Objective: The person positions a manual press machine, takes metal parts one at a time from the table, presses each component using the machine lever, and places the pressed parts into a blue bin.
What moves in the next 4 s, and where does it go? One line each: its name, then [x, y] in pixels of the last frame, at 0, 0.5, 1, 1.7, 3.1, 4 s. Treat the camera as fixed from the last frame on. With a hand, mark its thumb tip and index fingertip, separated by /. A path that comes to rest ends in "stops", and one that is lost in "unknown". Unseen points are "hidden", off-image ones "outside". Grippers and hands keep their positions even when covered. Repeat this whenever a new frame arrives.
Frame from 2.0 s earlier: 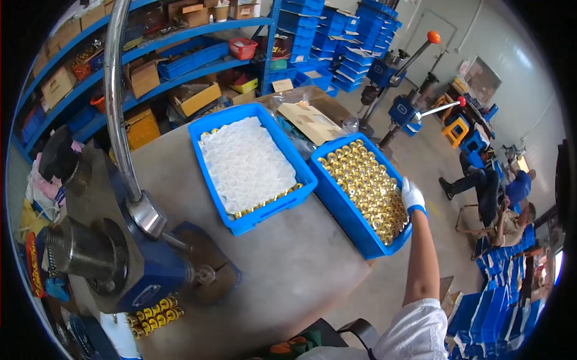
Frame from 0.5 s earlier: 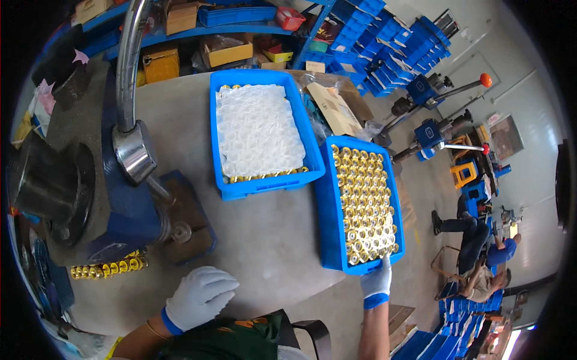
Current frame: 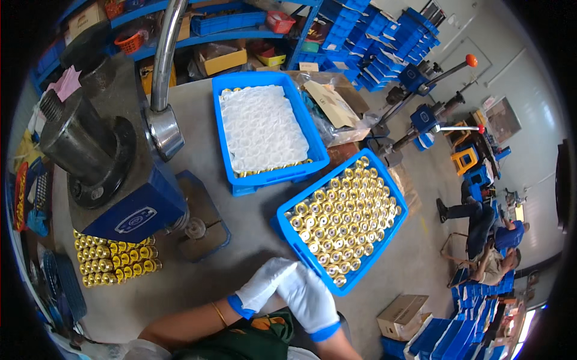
blue bin of brass parts: [341, 221] [335, 227] [316, 235] [306, 239] stops
left hand: [285, 268]/[291, 263] [299, 252]/[305, 250] [257, 276]/[246, 256] [209, 257]/[181, 214] [259, 207]/[263, 197] [199, 265]/[196, 245]
right hand: [309, 271]/[293, 260] [395, 198]/[394, 203] [363, 214]/[381, 188] [196, 172]/[195, 140] [311, 168]/[321, 146] [265, 214]/[274, 207]

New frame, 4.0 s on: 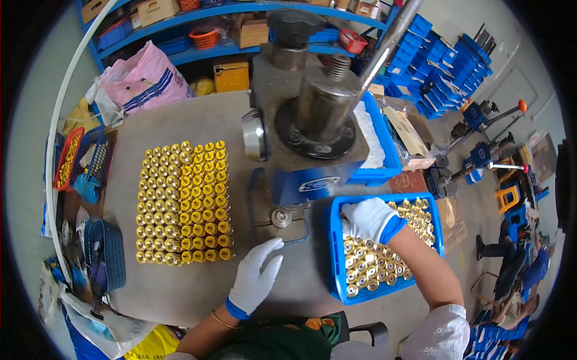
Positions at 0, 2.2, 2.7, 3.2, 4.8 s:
steel press lever with red knob: [389, 43] [458, 128] [414, 28] stops
round brass part: [347, 219] [293, 212] [203, 174] [176, 158] hidden
round brass part: hidden hidden [362, 212] [305, 219] [272, 211]
left hand: [277, 259]/[277, 241] [300, 219]/[289, 210] [215, 178]/[204, 170] [188, 173]/[183, 159] [283, 218]/[274, 206]
right hand: [343, 221]/[351, 216] [543, 145]/[528, 113] [350, 216]/[367, 215] [302, 219]/[310, 211] [365, 191]/[358, 186]

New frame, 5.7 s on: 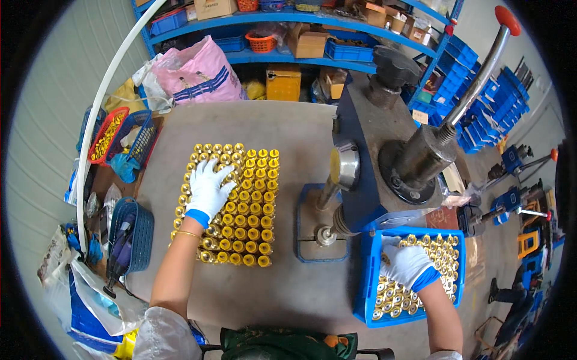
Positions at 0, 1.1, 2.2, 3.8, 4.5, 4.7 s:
steel press lever with red knob: [481, 79] [481, 79] [497, 146] [459, 73] [410, 240] [500, 188]
round brass part: [386, 258] [331, 236] [328, 230] hidden hidden hidden
left hand: [231, 186]/[230, 168] [336, 247]/[332, 225] [336, 239]/[332, 222] [332, 247]/[327, 222] [334, 243]/[327, 227] [342, 242]/[335, 227]
right hand: [380, 263]/[391, 253] [368, 201]/[367, 179] unknown

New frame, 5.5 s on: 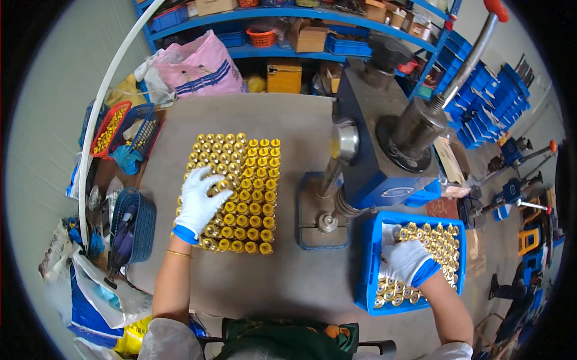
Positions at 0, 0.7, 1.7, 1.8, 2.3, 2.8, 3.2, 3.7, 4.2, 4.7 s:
steel press lever with red knob: [468, 63] [468, 63] [483, 241] [447, 254] [411, 227] [489, 129] [476, 61] [476, 61] [476, 61] [435, 244]
round brass part: hidden [395, 255] [341, 220] [329, 222] [330, 217] [329, 217] [305, 202] [213, 193] hidden hidden
round brass part: hidden hidden hidden hidden hidden hidden [391, 250] [366, 226] [331, 222] [329, 221]
left hand: [228, 195]/[220, 180] [230, 195]/[220, 174] [340, 228]/[335, 212] [341, 232]/[334, 217] [338, 227]/[331, 212] [337, 226]/[331, 210] [314, 210]/[307, 200] [227, 211]/[221, 195] [261, 216]/[250, 186] [338, 232]/[333, 216]
right hand: [381, 261]/[390, 246] [388, 259]/[396, 251] [534, 247]/[548, 244] [473, 287]/[495, 248] [399, 252]/[409, 224] unknown

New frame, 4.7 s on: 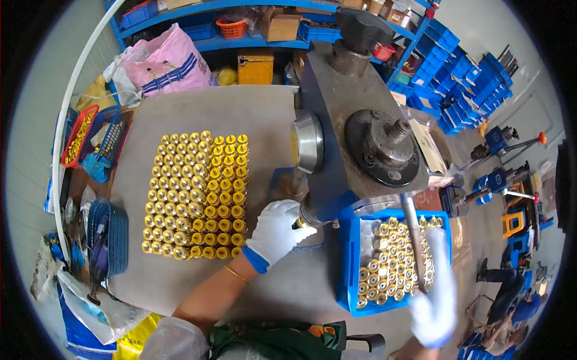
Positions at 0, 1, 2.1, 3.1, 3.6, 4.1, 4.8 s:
steel press lever with red knob: [416, 243] [413, 65] [413, 65] [405, 241] [443, 62] [411, 62] [411, 62]
round brass part: [300, 222] [270, 205] [180, 211] hidden hidden hidden hidden
round brass part: hidden [373, 263] [324, 225] [301, 223] [296, 217] [280, 208] [182, 223]
round brass part: hidden hidden hidden hidden hidden [362, 271] [343, 243]
left hand: [312, 232]/[306, 214] [280, 213]/[270, 198] [198, 235]/[189, 211] [314, 232]/[304, 216] [304, 229]/[301, 211] [290, 217]/[283, 204] [199, 246]/[193, 228]
right hand: [396, 290]/[429, 234] [379, 264]/[381, 259] [329, 234]/[327, 218] [381, 272]/[400, 228] [485, 127]/[452, 96] [361, 278]/[362, 269] [346, 248]/[350, 234]

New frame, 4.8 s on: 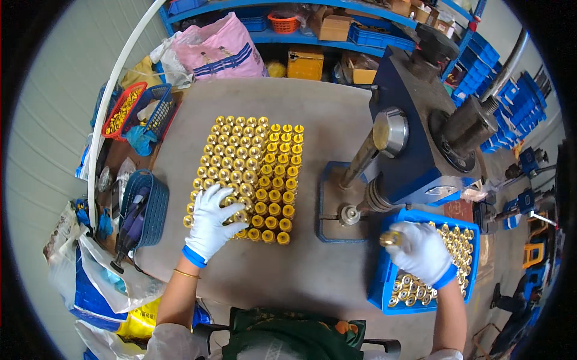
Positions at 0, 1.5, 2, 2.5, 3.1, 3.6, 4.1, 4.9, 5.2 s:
steel press lever with red knob: [505, 70] [514, 216] [507, 65] [507, 65] [507, 65] [507, 65] [509, 220] [469, 88] [469, 88]
round brass part: [391, 238] [367, 215] [328, 197] [220, 212] [224, 227] [239, 231] [239, 231] [239, 231] hidden
round brass part: hidden hidden [407, 280] [408, 280] [407, 270] [351, 214] [350, 212] [342, 207] [311, 178]
round brass part: hidden hidden hidden hidden hidden hidden [408, 283] [408, 283] [397, 290]
left hand: [243, 227]/[240, 209] [366, 226]/[364, 208] [324, 205]/[319, 188] [233, 220]/[223, 204] [240, 243]/[238, 223] [322, 231]/[321, 202] [357, 223]/[352, 207] [353, 217]/[349, 204] [320, 185]/[312, 172]
right hand: [391, 245]/[396, 232] [544, 252]/[549, 235] [416, 286]/[412, 284] [407, 285]/[417, 282] [406, 277]/[416, 269] [358, 221]/[359, 207] [542, 252]/[523, 201] [495, 193]/[472, 171] [391, 296]/[400, 286]

